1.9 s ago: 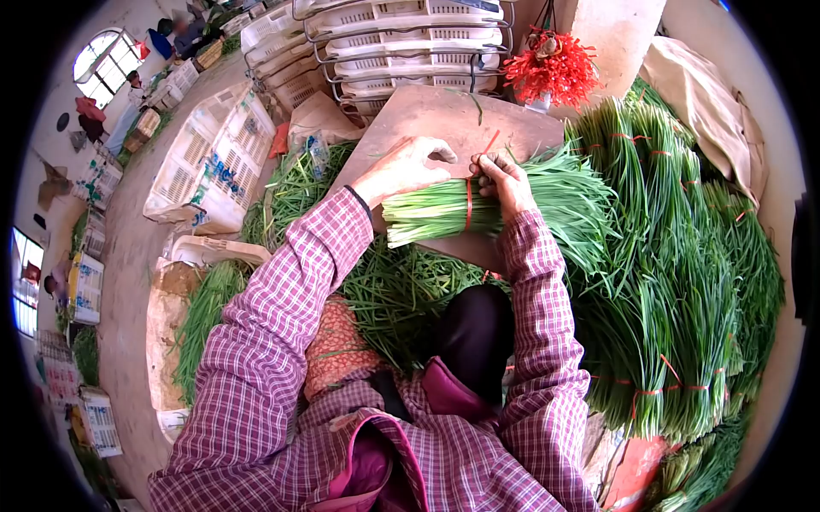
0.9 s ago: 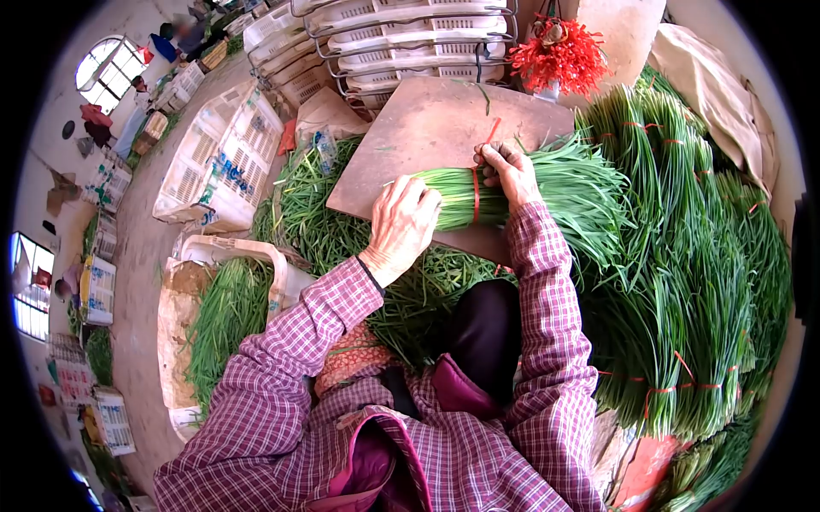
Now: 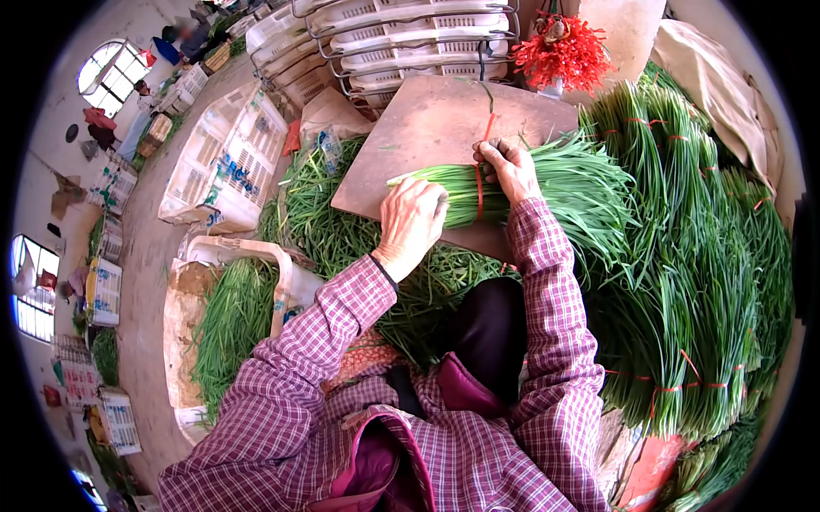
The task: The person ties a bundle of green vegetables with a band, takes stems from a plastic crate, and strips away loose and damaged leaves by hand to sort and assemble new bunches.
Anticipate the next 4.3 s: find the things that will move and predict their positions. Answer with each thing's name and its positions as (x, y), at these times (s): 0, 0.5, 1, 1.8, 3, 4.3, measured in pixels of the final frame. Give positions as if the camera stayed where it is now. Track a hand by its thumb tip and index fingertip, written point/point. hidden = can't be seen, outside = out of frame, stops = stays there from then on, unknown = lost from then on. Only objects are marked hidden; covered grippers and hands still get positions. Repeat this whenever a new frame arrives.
tied bundle of green chives: (515, 191) (515, 191) (513, 190) (518, 187) (543, 202) (738, 412)
left hand: (444, 204)/(440, 199) (439, 200)/(431, 198) (409, 183)/(406, 180) (480, 232)/(460, 149) (472, 219)/(470, 177) (577, 290)/(572, 251)
right hand: (480, 144)/(475, 149) (484, 145)/(477, 149) (485, 147)/(478, 150) (491, 149)/(484, 151) (466, 253)/(468, 247) (690, 377)/(716, 369)

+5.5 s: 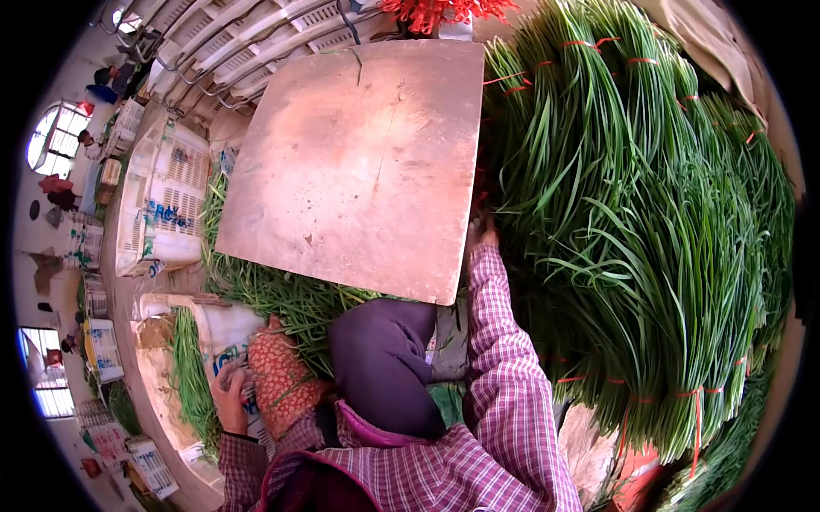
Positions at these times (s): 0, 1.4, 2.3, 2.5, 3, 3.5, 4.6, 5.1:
loose bunch of green chives: hidden (213, 450) (184, 385) (199, 380) (194, 386) (217, 387) (230, 395) (236, 407)
left hand: (237, 371)/(239, 362) (241, 469)/(193, 440) (113, 446)/(117, 408) (168, 465)/(158, 419) (180, 469)/(182, 451) (197, 464)/(197, 445) (210, 458)/(198, 430) (225, 474)/(208, 443)
right hand: (490, 213)/(481, 212) (346, 142)/(360, 119) (189, 454)/(178, 429) (189, 446)/(177, 424) (151, 445)/(126, 394) (166, 346)/(177, 359) (170, 421)/(156, 404) (166, 375)/(163, 365)

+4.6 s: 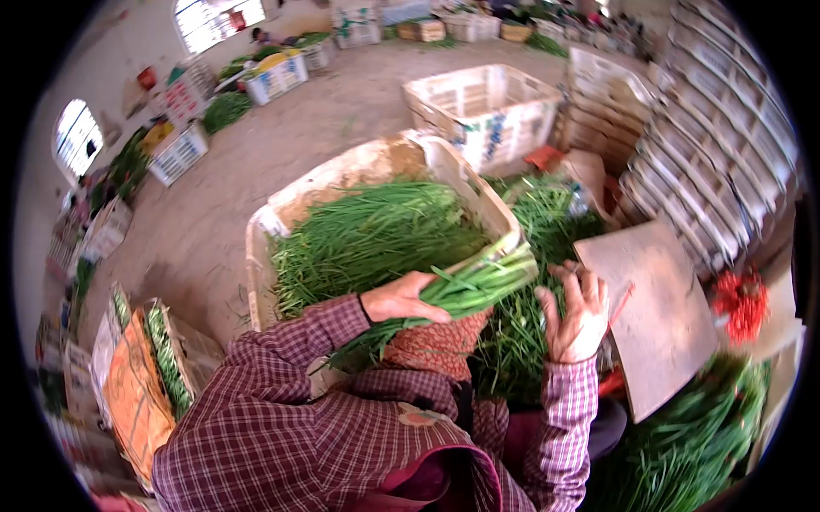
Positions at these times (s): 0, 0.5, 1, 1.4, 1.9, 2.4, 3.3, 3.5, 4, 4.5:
loose bunch of green chives: (448, 294) (449, 308) (434, 310) (450, 327) (452, 337) (455, 326) (460, 306) (464, 311) (374, 289) (377, 318)
left hand: (447, 322)/(461, 293) (416, 339)/(425, 299) (406, 345)/(414, 312) (420, 372)/(425, 334) (427, 394)/(431, 355) unknown
right hand: (541, 292)/(556, 273) (538, 258)/(546, 254) (435, 280)/(450, 260) (451, 309)/(458, 290) (458, 320)/(463, 305) unknown

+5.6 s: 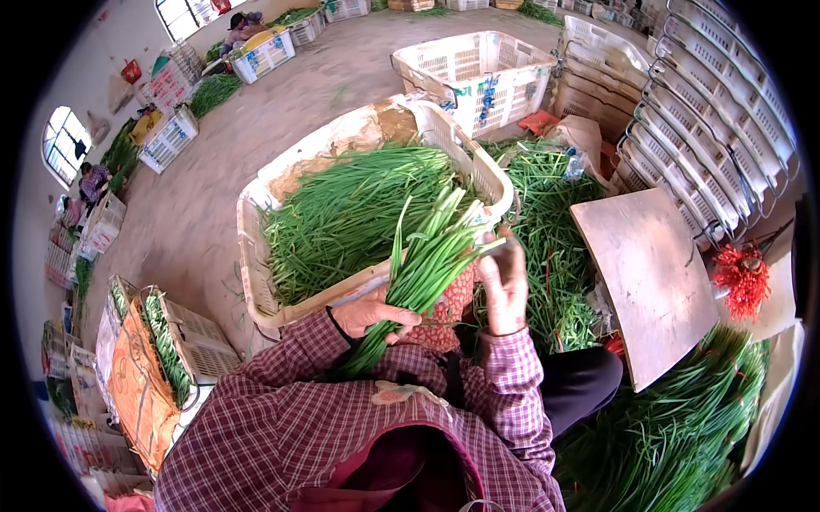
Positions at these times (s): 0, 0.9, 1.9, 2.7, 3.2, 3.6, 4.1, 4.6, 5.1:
loose bunch of green chives: (420, 279) (422, 285) (454, 297) (455, 282) (471, 277) (482, 309) (464, 306) (480, 199) (487, 167)
left hand: (419, 322)/(434, 306) (418, 326)/(433, 296) (451, 331)/(452, 321) (458, 314)/(468, 289) (480, 318)/(484, 312) (471, 283)/(492, 276) (502, 252)/(520, 246) (480, 91)/(486, 100) (416, 32)/(426, 42)
right hand: (481, 261)/(500, 230) (569, 254)/(576, 258) (504, 269)/(510, 261) (437, 319)/(440, 312) (510, 279)/(515, 244) (496, 272)/(491, 257) (467, 276)/(459, 261) (511, 245)/(517, 216) (577, 298)/(587, 282)

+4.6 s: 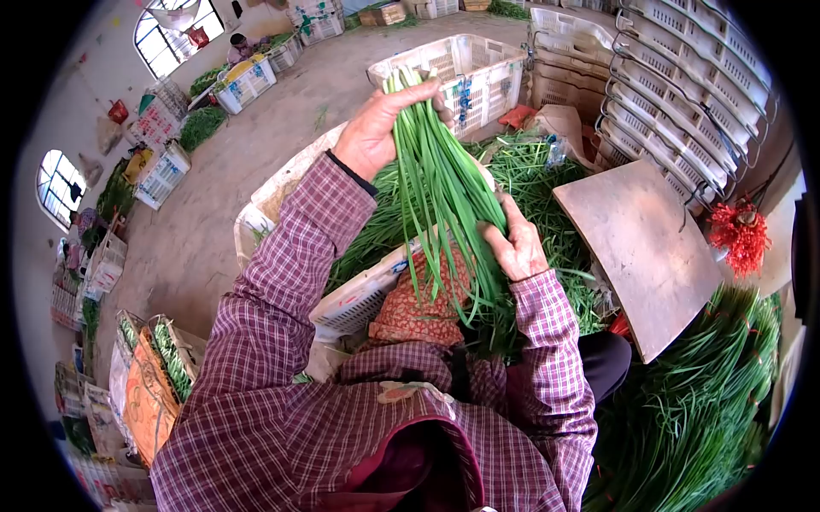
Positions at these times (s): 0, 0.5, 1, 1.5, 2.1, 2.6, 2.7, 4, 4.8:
loose bunch of green chives: (448, 186) (455, 157) (480, 171) (473, 199) (475, 177) (500, 138) (501, 150) (726, 266) (675, 287)
left hand: (430, 86)/(438, 93) (369, 44)/(379, 52) (451, 60)/(470, 67) (455, 67)/(473, 75) (416, 46)/(431, 53) (588, 201)/(584, 191) (575, 233)/(576, 226) (448, 240)/(437, 207) (544, 256)/(534, 259)
right hand: (487, 227)/(491, 199) (569, 276)/(577, 259) (512, 161)/(552, 113) (501, 208)/(493, 177) (627, 213)/(630, 177) (490, 213)/(513, 184) (506, 238)/(521, 203) (718, 270)/(735, 243) (666, 296)/(683, 270)

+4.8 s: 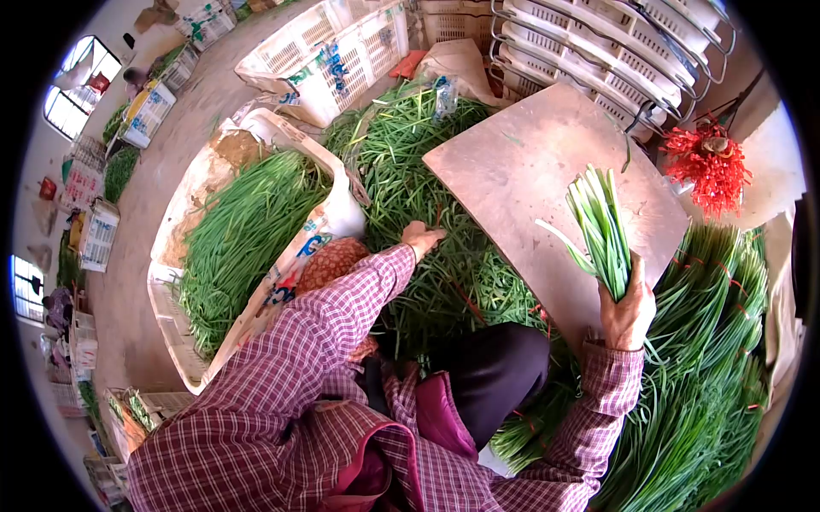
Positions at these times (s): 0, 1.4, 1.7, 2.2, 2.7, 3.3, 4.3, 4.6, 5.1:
loose bunch of green chives: (618, 269) (616, 198) (574, 193) (573, 201) stops
loose bunch of green chives: hidden hidden hidden (258, 233) (270, 216) (256, 217) (279, 218) (242, 226) (232, 228)
left hand: (442, 235)/(433, 239) (443, 159)/(446, 150) (220, 182)/(224, 173) (315, 238)/(293, 199) (320, 177)/(309, 175) (283, 167)/(287, 166) (292, 217)/(291, 192) (235, 222)/(238, 193) (219, 235)/(228, 205)
right hand: (603, 283)/(628, 247) (595, 198)/(607, 159) (555, 210)/(584, 154) (372, 238)/(395, 205) (362, 244)/(361, 222) (376, 246)/(374, 228) (375, 255)/(375, 237) (277, 216)/(300, 169) (234, 208)/(258, 169)

